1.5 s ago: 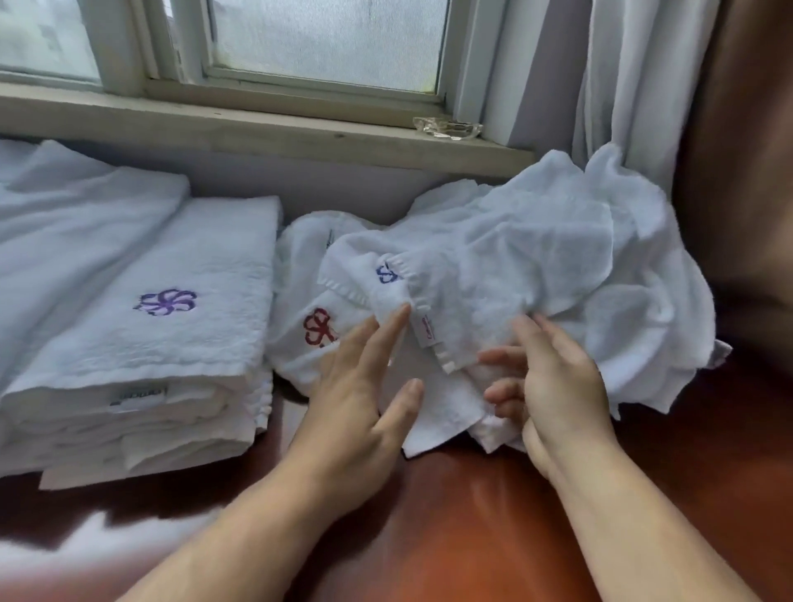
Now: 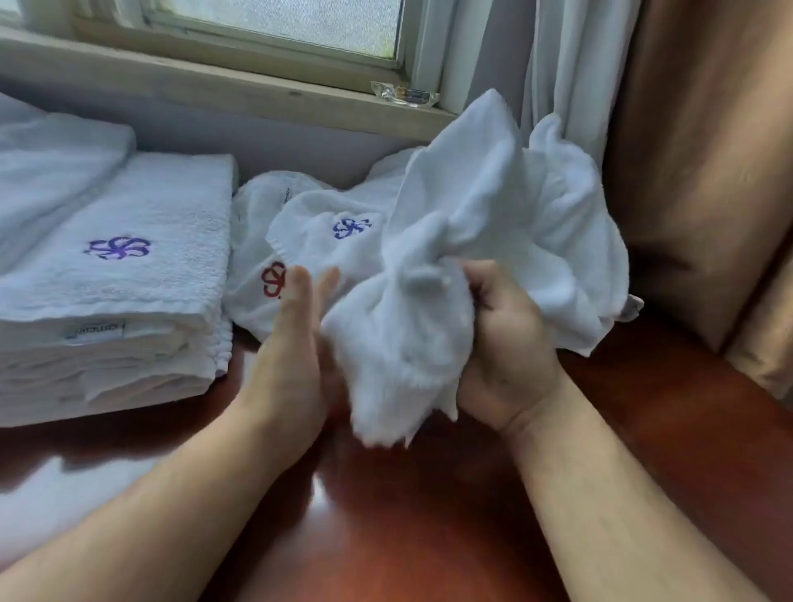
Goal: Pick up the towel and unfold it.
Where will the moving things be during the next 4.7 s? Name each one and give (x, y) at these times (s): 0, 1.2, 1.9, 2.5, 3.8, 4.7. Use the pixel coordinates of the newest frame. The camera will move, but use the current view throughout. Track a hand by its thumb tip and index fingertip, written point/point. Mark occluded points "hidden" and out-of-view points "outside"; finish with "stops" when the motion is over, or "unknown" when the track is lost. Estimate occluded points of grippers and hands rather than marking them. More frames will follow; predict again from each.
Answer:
white towel with red flower emblem: (434, 273) (375, 331) (291, 391) (288, 310) (242, 305) outside
left hand: (302, 263)/(356, 267) (307, 242)/(341, 259) (126, 439)/(203, 243) outside outside outside
right hand: (427, 270)/(366, 277) (486, 261)/(430, 304) (373, 222)/(343, 196) (579, 41)/(526, 10) (535, 161)/(511, 97) (181, 480)/(200, 504)

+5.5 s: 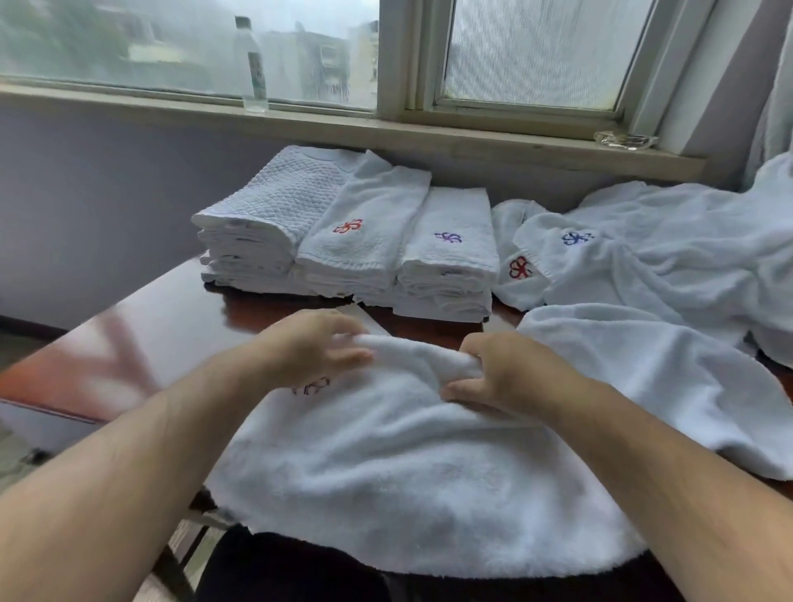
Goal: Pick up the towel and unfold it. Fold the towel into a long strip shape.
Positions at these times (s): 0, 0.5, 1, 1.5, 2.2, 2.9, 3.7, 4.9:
white towel with red flower emblem: (477, 441) (478, 444) (473, 442) (456, 444) (474, 442) (445, 418) (524, 437) (530, 503)
left hand: (370, 355)/(367, 345) (387, 351)/(365, 372) (394, 340)/(385, 322) (390, 338)/(375, 355) (586, 374)/(561, 347) (577, 408)/(560, 361) (594, 347)/(596, 321) (635, 401)/(620, 403)
right hand: (438, 387)/(467, 368) (465, 359)/(494, 381) (463, 348)/(487, 336) (465, 364)/(493, 357) (664, 385)/(684, 392) (725, 315)/(725, 310) (709, 357)/(711, 380) (743, 369)/(750, 368)

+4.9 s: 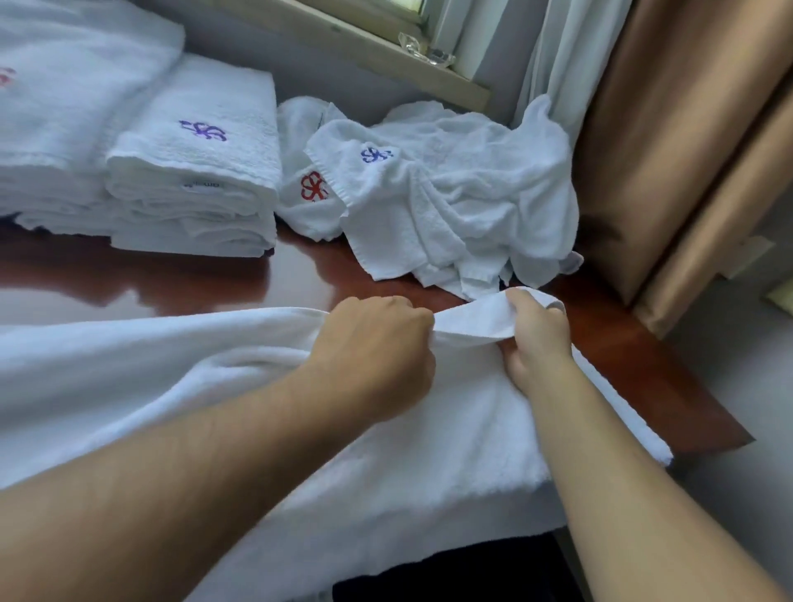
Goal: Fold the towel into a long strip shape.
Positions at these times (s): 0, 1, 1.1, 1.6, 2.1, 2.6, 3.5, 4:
white towel with red flower emblem: (322, 459) (355, 497) (354, 502) (352, 441) (375, 429) (380, 449) (379, 465) (355, 453)
left hand: (422, 337)/(409, 342) (466, 422)/(466, 411) (467, 423)/(463, 414) (425, 377)/(443, 365) (431, 337)/(432, 331) (487, 356)/(468, 357) (498, 401)/(477, 405) (427, 387)/(441, 337)
right hand: (505, 293)/(509, 291) (580, 353)/(597, 325) (583, 333)/(600, 300) (462, 315)/(494, 298) (463, 347)/(467, 333) (584, 331)/(566, 312) (553, 311)/(537, 310) (485, 318)/(501, 313)

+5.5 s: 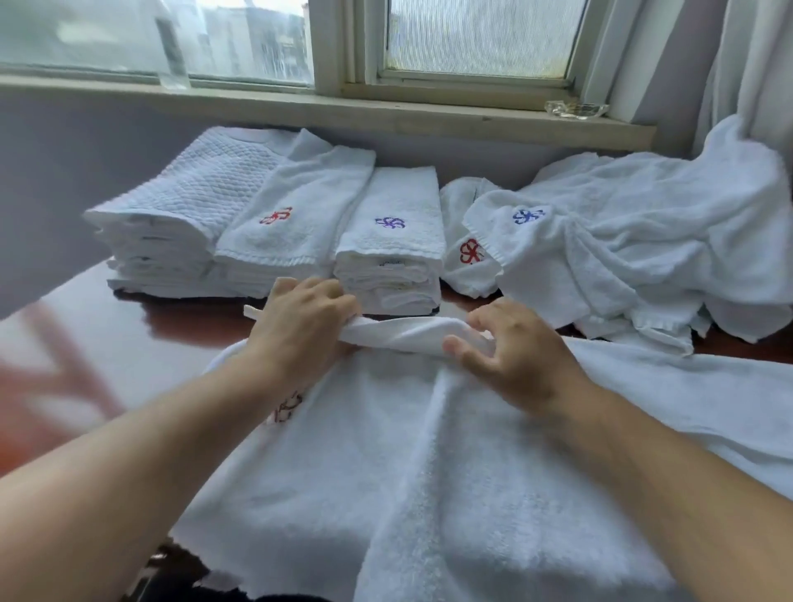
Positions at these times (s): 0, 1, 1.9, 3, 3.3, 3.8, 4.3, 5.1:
white towel with red flower emblem: (496, 453) (464, 456) (423, 451) (415, 453) (417, 456) (461, 460) stops
left hand: (352, 336)/(352, 320) (269, 375)/(285, 345) (182, 350)/(171, 381) (156, 353)/(192, 334) (166, 360)/(199, 358) (411, 397)/(411, 347) (560, 428)/(544, 362) (667, 464)/(671, 433)
right hand: (449, 340)/(464, 338) (395, 390)/(388, 375) (351, 399)/(341, 375) (352, 392)/(340, 388) (333, 410)/(332, 404) (493, 396)/(504, 356) (579, 406)/(578, 376) outside

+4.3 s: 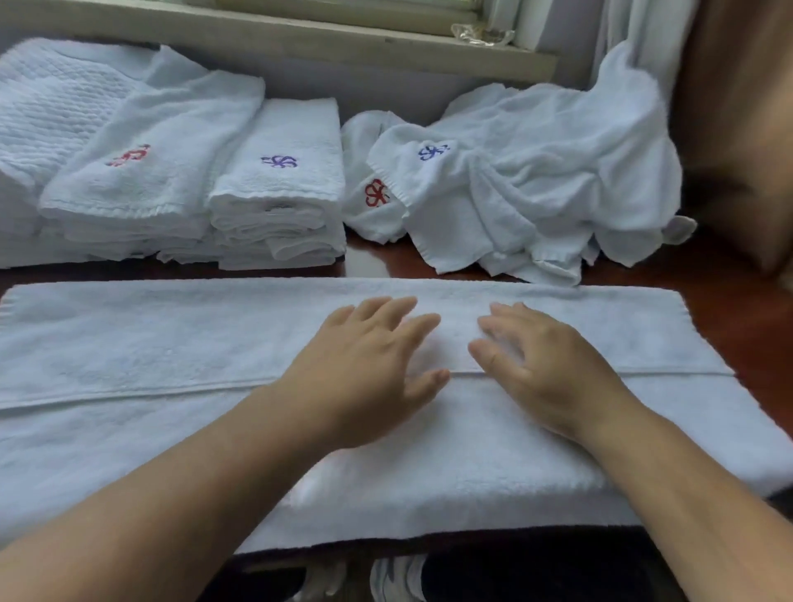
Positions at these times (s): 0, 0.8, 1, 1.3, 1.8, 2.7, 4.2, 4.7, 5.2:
white towel with red flower emblem: (384, 410) (384, 410) (384, 410) (366, 388) (373, 389) (397, 362) (405, 326) (375, 335) (379, 343)
left hand: (450, 363)/(440, 301) (548, 383)/(554, 354) (548, 373)/(557, 369) (570, 397)/(576, 376) (695, 537)/(650, 490) (553, 306)/(502, 315) outside/(45, 371) (27, 464)/(59, 367) (35, 354)/(25, 361)
right hand: (472, 341)/(476, 312) (778, 423)/(779, 414) (789, 479)/outside (752, 489)/(735, 481) outside (689, 290)/(725, 335) (127, 444)/(151, 429) (141, 315)/(190, 305) (186, 312)/(207, 311)

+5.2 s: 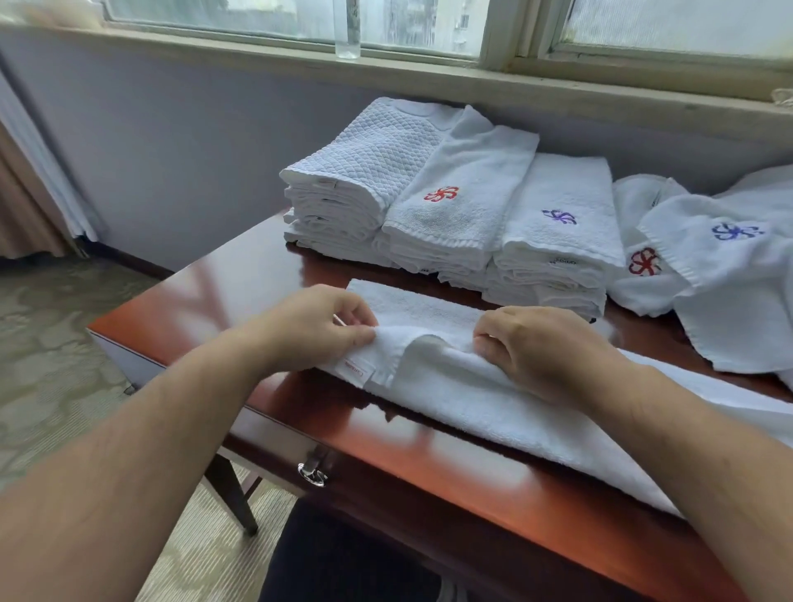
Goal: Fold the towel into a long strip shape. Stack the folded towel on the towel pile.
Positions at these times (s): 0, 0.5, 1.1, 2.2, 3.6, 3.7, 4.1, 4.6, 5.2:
white towel with red flower emblem: (576, 410) (573, 407) (579, 408) (627, 413) (660, 426) (682, 434) outside outside outside
left hand: (373, 335)/(370, 339) (391, 364)/(390, 344) (390, 320)/(359, 333) (463, 351)/(452, 308) (385, 267)/(376, 240) (420, 255)/(407, 208) outside outside outside
right hand: (475, 336)/(483, 339) (477, 330)/(483, 336) (480, 335)/(485, 339) (548, 367)/(555, 371) (529, 379)/(528, 355) (541, 365)/(536, 384) outside/(763, 328) outside outside

